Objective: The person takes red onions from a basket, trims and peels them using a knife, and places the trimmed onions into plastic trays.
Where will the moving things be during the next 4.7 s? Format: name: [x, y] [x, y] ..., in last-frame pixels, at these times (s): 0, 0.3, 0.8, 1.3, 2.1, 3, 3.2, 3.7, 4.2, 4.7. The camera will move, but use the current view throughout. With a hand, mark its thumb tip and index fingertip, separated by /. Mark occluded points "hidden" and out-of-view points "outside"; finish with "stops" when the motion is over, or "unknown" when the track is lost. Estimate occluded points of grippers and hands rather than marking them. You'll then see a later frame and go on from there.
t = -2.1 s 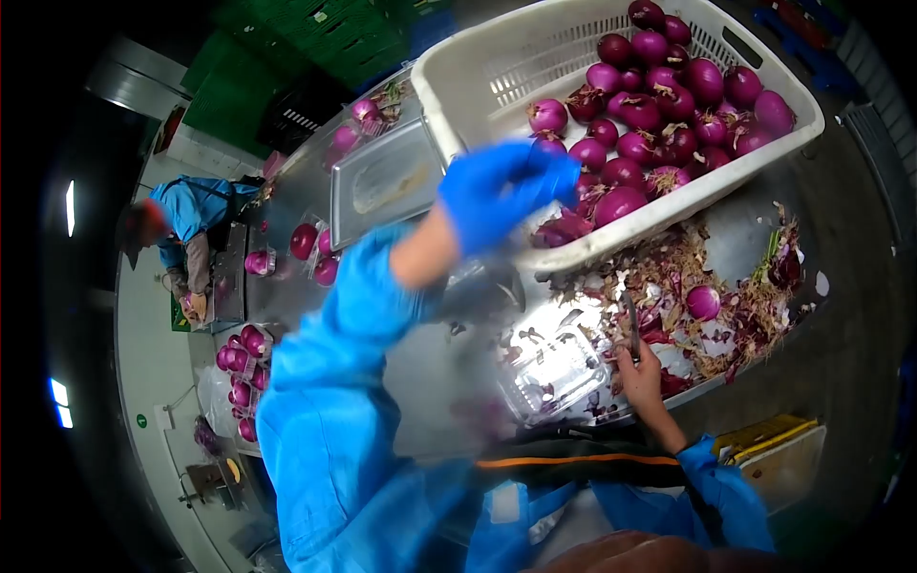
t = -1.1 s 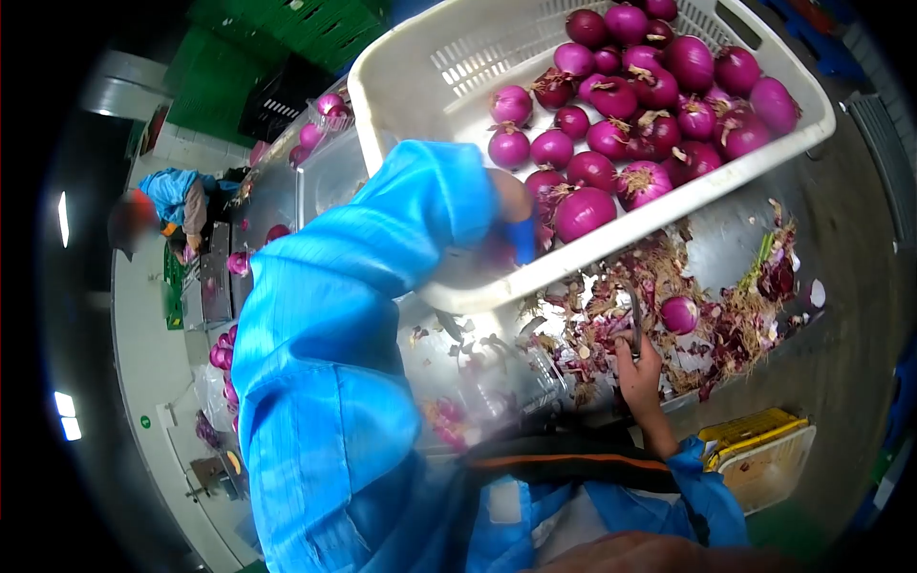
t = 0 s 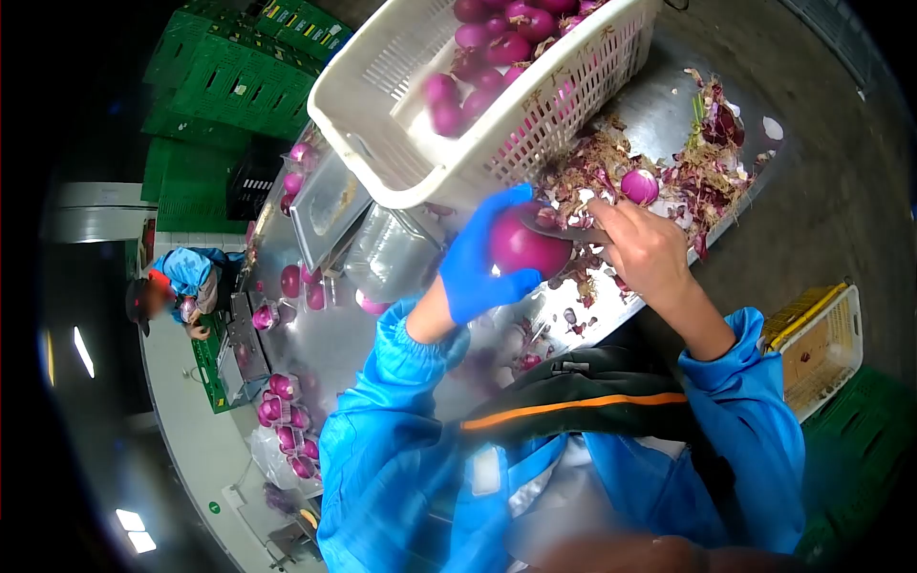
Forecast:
curved knife: [573, 235] [587, 222] [598, 188] [557, 236] [584, 216] [595, 231] [605, 213] [575, 156] [576, 208] [596, 213]
dark red onion: [530, 241] [527, 250] [557, 226] [542, 251] [538, 275] [522, 304] stops
red onion: [447, 117] [447, 117] [447, 117] [447, 117] [447, 117] [449, 120] [449, 120] [461, 79] [535, 214] [524, 229]
left hand: [539, 279]/[526, 195] [539, 290]/[522, 201] [549, 253]/[542, 213] [556, 265]/[532, 217] [544, 303]/[529, 238] [456, 122]/[453, 104] [451, 127]/[446, 118] [460, 95]/[466, 68] [546, 252]/[531, 177] [537, 261]/[520, 194]
right hand: [603, 229]/[592, 209] [616, 239]/[610, 206] [587, 228]/[570, 199] [586, 240]/[582, 227] [578, 220]/[596, 218] [580, 231]/[585, 224] [593, 217]/[601, 218] [590, 183]/[584, 157] [603, 214]/[591, 181] [620, 232]/[611, 200]

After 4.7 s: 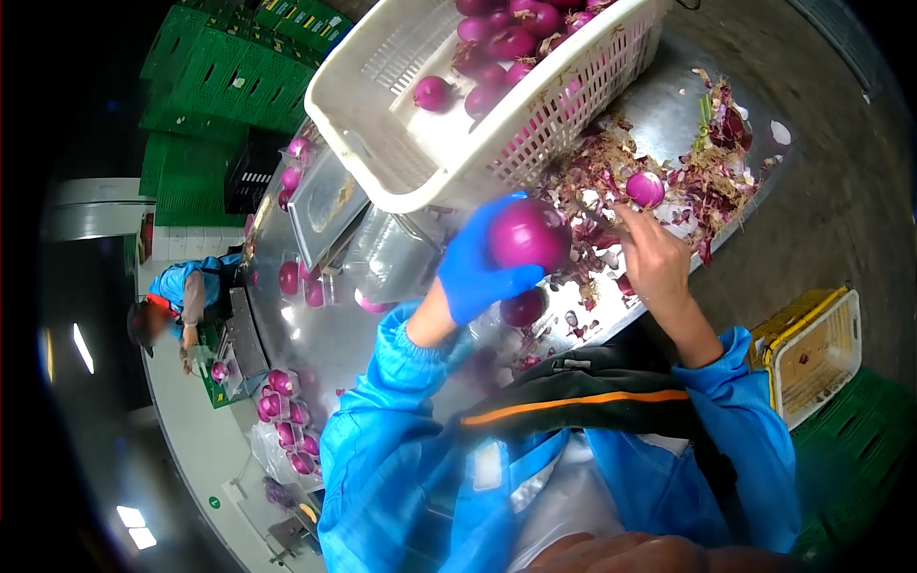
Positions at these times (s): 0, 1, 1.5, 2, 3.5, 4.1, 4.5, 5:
curved knife: [602, 221] [563, 240] [615, 207] [566, 228] [553, 262] [544, 267] [514, 281] [510, 290]
dark red onion: [523, 305] [523, 305] [523, 305] hidden [518, 315] [511, 332] [384, 333] [326, 214]
red onion: [529, 239] [548, 252] [541, 252] [554, 251] [554, 301] [530, 297] [388, 289] [312, 199]
clear plastic tray: [519, 315] [519, 315] [519, 315] [519, 315] [519, 315] [526, 319] [394, 311] [324, 209]
left hand: [542, 274]/[524, 201] [553, 273]/[536, 219] [540, 272]/[541, 216] [571, 271]/[540, 212] [513, 336]/[516, 309] [480, 320]/[483, 305] [348, 330]/[354, 314] [300, 230]/[308, 223]
right hand: [626, 240]/[618, 208] [597, 246]/[587, 224] [628, 233]/[619, 207] [580, 235]/[588, 220] [552, 312]/[557, 273] [554, 294]/[559, 280] [515, 315]/[519, 311] [511, 320]/[516, 319]

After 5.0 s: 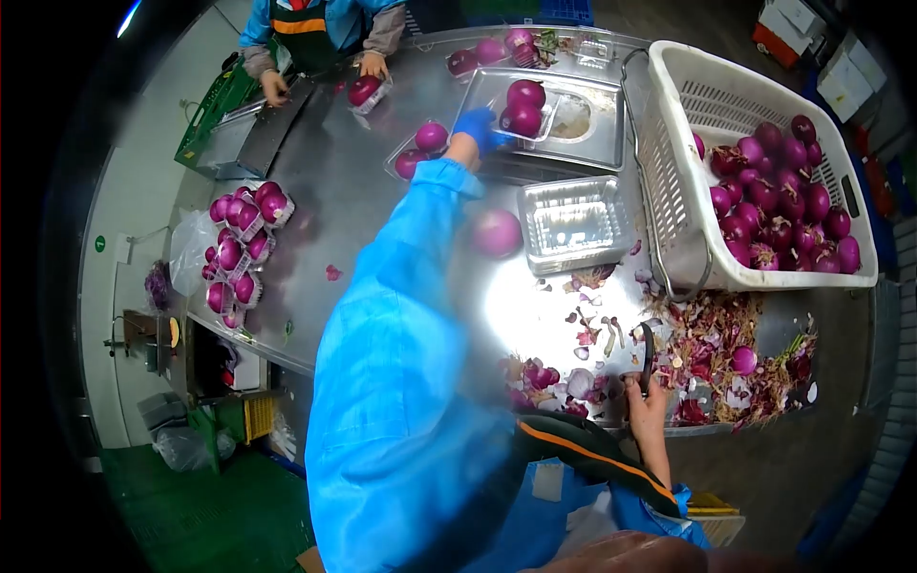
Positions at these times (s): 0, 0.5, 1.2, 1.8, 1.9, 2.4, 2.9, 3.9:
curved knife: [646, 357] [616, 349] [591, 339] [577, 326] [578, 328] [606, 358] [610, 357] [596, 354]
dark red onion: [521, 120] [526, 120] [470, 89] [364, 128] [366, 133] [366, 133] [366, 133] [379, 131]
red onion: [526, 96] [527, 96] [457, 72] [338, 134] [344, 134] [344, 134] [344, 134] [361, 128]
clear plastic tray: [523, 115] [526, 115] [465, 86] [350, 135] [356, 138] [356, 138] [356, 138] [372, 135]
clear plastic tray: hidden hidden hidden hidden hidden [586, 219] [592, 356] [566, 344]
left hand: [492, 105]/[497, 107] [483, 130]/[470, 120] [448, 101]/[454, 102] [379, 123]/[359, 118] [449, 134]/[448, 118] [575, 256]/[573, 247] [558, 377]/[569, 359] [379, 148]/[367, 148]
right hand: [629, 379]/[626, 379] [602, 375]/[604, 370] [576, 359]/[579, 362] [567, 346]/[569, 347] [569, 349]/[571, 348] [593, 378]/[594, 379] [601, 378]/[604, 379] [591, 373]/[595, 374]

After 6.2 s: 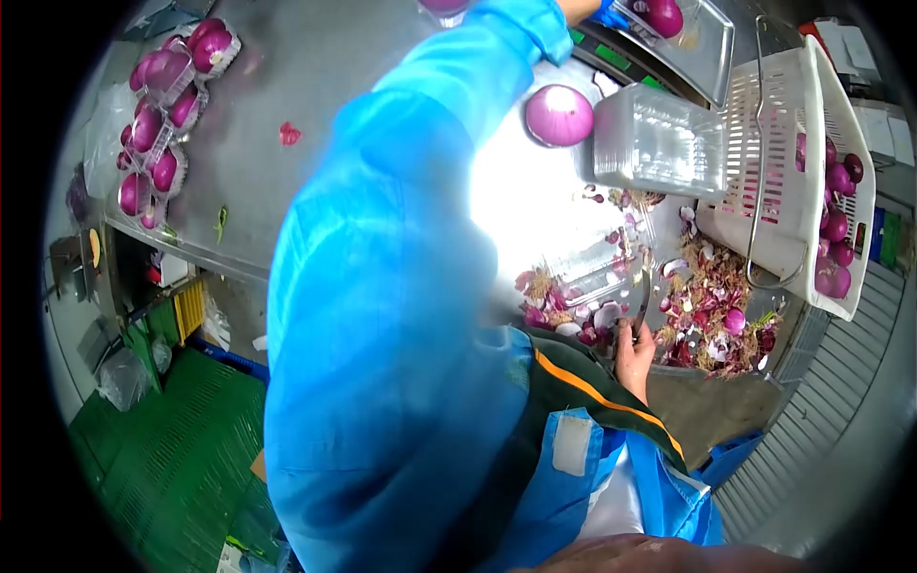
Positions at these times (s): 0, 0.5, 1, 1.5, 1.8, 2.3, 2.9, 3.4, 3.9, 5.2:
curved knife: [642, 304] [636, 296] [633, 278] [667, 288] [686, 326] [715, 334] [807, 347] [773, 346] [770, 339] [719, 363]
dark red onion: [662, 17] outside outside hidden hidden hidden hidden hidden hidden hidden
light purple onion: hidden hidden hidden [836, 237] [809, 204] [800, 199] [829, 351] [795, 383] [761, 347] [724, 328]
clear plastic tray: [655, 21] outside outside outside outside outside outside outside outside hidden
left hand: [629, 5]/outside outside outside [844, 148]/[851, 143] [803, 207]/[788, 180] [801, 207]/[783, 189] [824, 367]/[833, 323] [794, 403]/[801, 363] [756, 375]/[774, 319] [716, 353]/[749, 314]
right hand: [623, 318]/[620, 320] [622, 310]/[620, 311] [626, 296]/[624, 295] [662, 306]/[658, 306] [685, 321]/[684, 321] [714, 329]/[717, 323] [793, 362]/[810, 358] [764, 356]/[773, 348] [759, 358]/[748, 348] [728, 353]/[739, 352]

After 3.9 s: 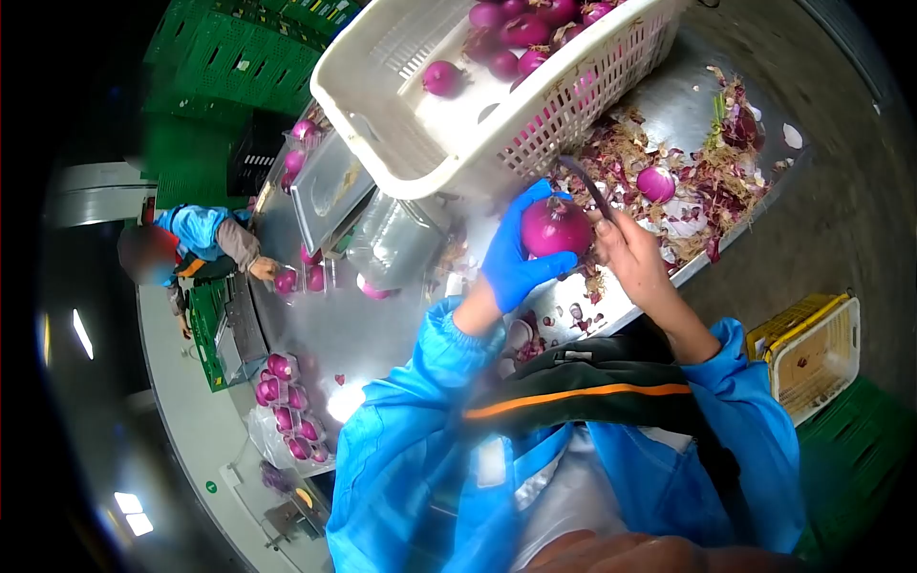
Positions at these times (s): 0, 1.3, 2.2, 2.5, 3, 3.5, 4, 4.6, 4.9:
curved knife: [592, 191] [537, 301] [584, 241] [595, 235] [613, 232] [571, 178] [594, 225] [591, 191] [608, 245]
light purple onion: [556, 231] [515, 267] [453, 301] stops
large red onion: [498, 122] [498, 122] [498, 122] [497, 121] [469, 78] [522, 152] [559, 235] [557, 232] [547, 214]
left hand: [574, 263]/[544, 187] [541, 291]/[503, 237] [445, 65]/[453, 64] [499, 119]/[495, 109] [469, 96]/[474, 79] [537, 200]/[512, 96] [563, 279]/[560, 183] [567, 268]/[556, 181] [565, 239]/[534, 170]
right hand: [592, 229]/[592, 231] [554, 274]/[546, 266] [573, 246]/[576, 236] [584, 239]/[585, 230] [602, 231]/[606, 228] [607, 199]/[601, 164] [633, 227]/[622, 197] [590, 227]/[589, 194] [587, 255]/[584, 247]

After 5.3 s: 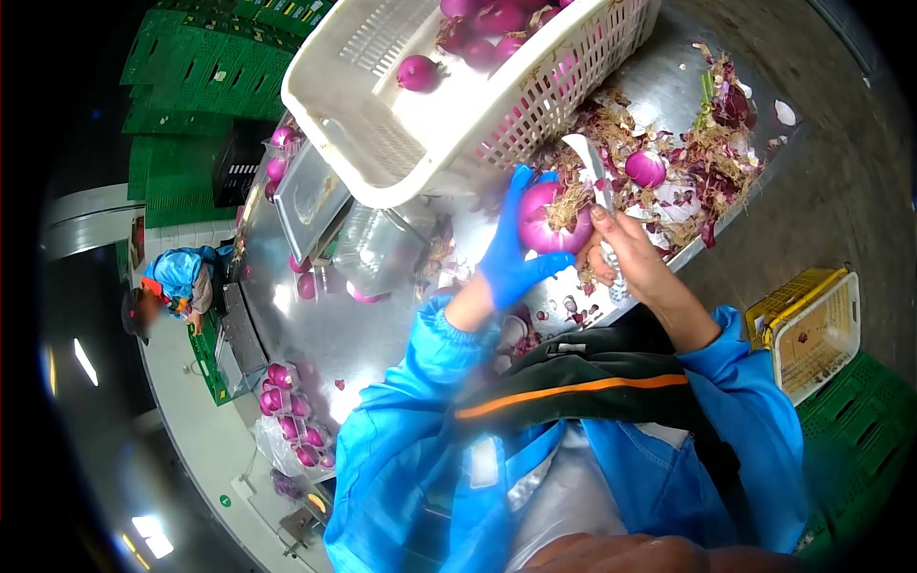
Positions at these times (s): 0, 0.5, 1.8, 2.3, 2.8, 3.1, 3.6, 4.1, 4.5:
curved knife: [599, 189] [562, 245] [580, 220] [580, 228] [543, 231] [514, 269] [425, 308] [421, 293] [421, 297]
light purple onion: [444, 301] [444, 301] [444, 301] [444, 301] [444, 301] [445, 315] [448, 334] [407, 357] [315, 310]
large red onion: [555, 219] [549, 251] [535, 240] [531, 241] [540, 261] [508, 299] [436, 302] [403, 318] [298, 306]
clear plastic tray: [467, 309] [467, 309] [467, 309] [467, 309] [467, 309] [467, 309] [456, 318] [414, 336] [312, 306]
left hand: [569, 261]/[532, 173] [560, 273]/[546, 217] [551, 264]/[529, 201] [552, 264]/[514, 205] [547, 302]/[504, 234] [454, 313]/[438, 281] [418, 342]/[410, 331] [386, 362]/[377, 349] [314, 328]/[311, 330]
right hand: [595, 208]/[586, 235] [601, 241]/[600, 233] [608, 238]/[603, 210] [602, 231]/[598, 210] [537, 289]/[546, 229] [507, 310]/[506, 270] [448, 320]/[429, 289] [429, 317]/[432, 302] [426, 317]/[430, 309]

